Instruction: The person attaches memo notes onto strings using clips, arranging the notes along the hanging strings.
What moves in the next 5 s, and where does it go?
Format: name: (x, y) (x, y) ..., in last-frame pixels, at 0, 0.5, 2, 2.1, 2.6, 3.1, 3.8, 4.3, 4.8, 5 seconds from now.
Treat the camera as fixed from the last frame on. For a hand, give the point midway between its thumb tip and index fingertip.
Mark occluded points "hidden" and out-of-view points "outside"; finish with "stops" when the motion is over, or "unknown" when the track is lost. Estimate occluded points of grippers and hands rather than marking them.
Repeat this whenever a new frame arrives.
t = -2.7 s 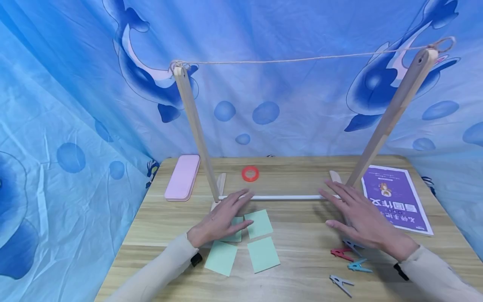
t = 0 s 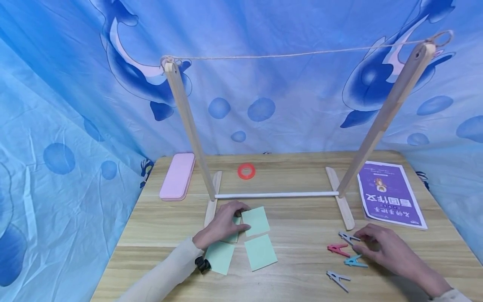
green memo note: (255, 221) (256, 221) (251, 184) (249, 178) (247, 164) (244, 149) (243, 122) (240, 102) (232, 88) (227, 84)
gray clothespin: (348, 239) (349, 238) (315, 197) (309, 195) (285, 174) (269, 142) (254, 98) (244, 55) (229, 31) (223, 30)
left hand: (246, 220) (245, 214) (234, 189) (232, 186) (230, 173) (228, 161) (225, 134) (220, 114) (213, 102) (208, 100)
right hand: (351, 246) (354, 246) (314, 198) (308, 194) (283, 172) (267, 142) (252, 92) (243, 46) (230, 18) (219, 15)

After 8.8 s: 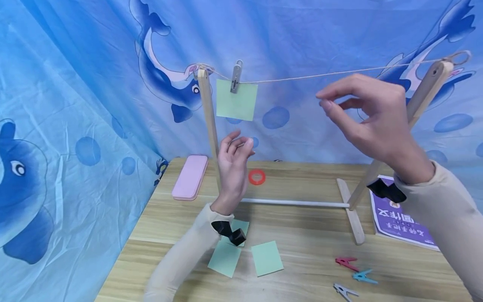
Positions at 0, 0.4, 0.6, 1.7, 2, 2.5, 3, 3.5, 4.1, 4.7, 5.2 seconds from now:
turquoise clothespin: (363, 276) (363, 276) (363, 276) (363, 276) (363, 276) (363, 276) (363, 276) (363, 273) (363, 274) (363, 274) (360, 262)
left hand: (241, 137) (250, 163) (253, 176) (260, 232) (259, 239) (259, 247) (259, 251) stops
right hand: (319, 99) (331, 135) (336, 155) (356, 234) (359, 244) (362, 257) (360, 264) (363, 271) (368, 280) (369, 280) (363, 266)

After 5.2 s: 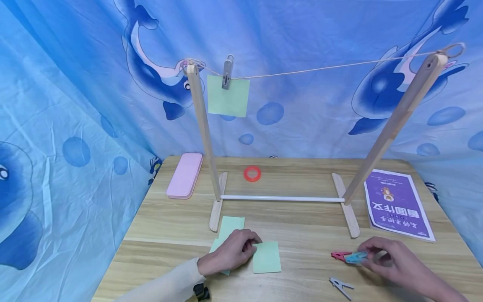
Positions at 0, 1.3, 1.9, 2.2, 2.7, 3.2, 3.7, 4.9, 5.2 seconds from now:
green memo note: (266, 258) (272, 221) (269, 196) (265, 182) (266, 165) (272, 147) (272, 129) (269, 102) (269, 101)
turquoise clothespin: (355, 258) (332, 220) (319, 195) (315, 181) (302, 147) (291, 120) (285, 96) (273, 68) (271, 72)
left hand: (255, 249) (253, 221) (250, 201) (248, 190) (249, 173) (254, 156) (255, 142) (251, 119) (250, 117)
right hand: (358, 261) (330, 222) (318, 195) (315, 179) (304, 143) (292, 113) (287, 83) (272, 52) (269, 59)

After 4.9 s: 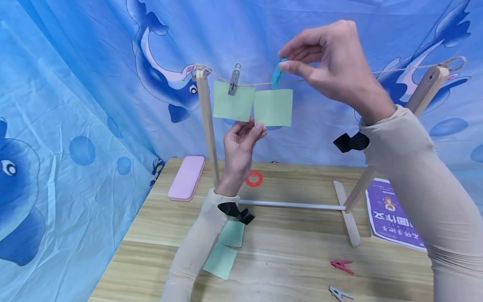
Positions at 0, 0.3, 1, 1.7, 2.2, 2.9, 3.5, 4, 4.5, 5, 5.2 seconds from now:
turquoise clothespin: (278, 75) (276, 78) (273, 83) stops
left hand: (255, 124) (254, 122) (253, 121) (252, 122) (247, 128) (251, 147) (245, 166) (238, 178) (232, 190) (234, 205) (234, 211)
right hand: (278, 60) (275, 66) (270, 71) (264, 75) (279, 73) (308, 119) (320, 159) (326, 190) (334, 218) (333, 239) (333, 245)

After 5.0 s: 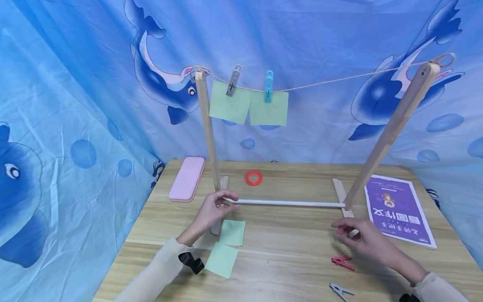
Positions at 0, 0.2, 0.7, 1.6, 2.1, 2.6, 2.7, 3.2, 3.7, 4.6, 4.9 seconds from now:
green memo note: (232, 232) (232, 232) (232, 232) (232, 232) (235, 232) (235, 232) (235, 232) (234, 231) (235, 231) (236, 228) (240, 223)
red clothespin: (341, 262) (341, 262) (341, 262) (342, 261) (341, 258) (342, 257) (342, 257) (342, 255) (341, 253) (341, 238) (341, 230)
left hand: (234, 204) (234, 210) (233, 218) (228, 226) (228, 228) (228, 229) (228, 229) (228, 228) (228, 228) (226, 221) (228, 217)
right hand: (332, 235) (333, 242) (337, 253) (344, 265) (345, 265) (344, 266) (344, 266) (344, 266) (343, 263) (342, 244) (343, 236)

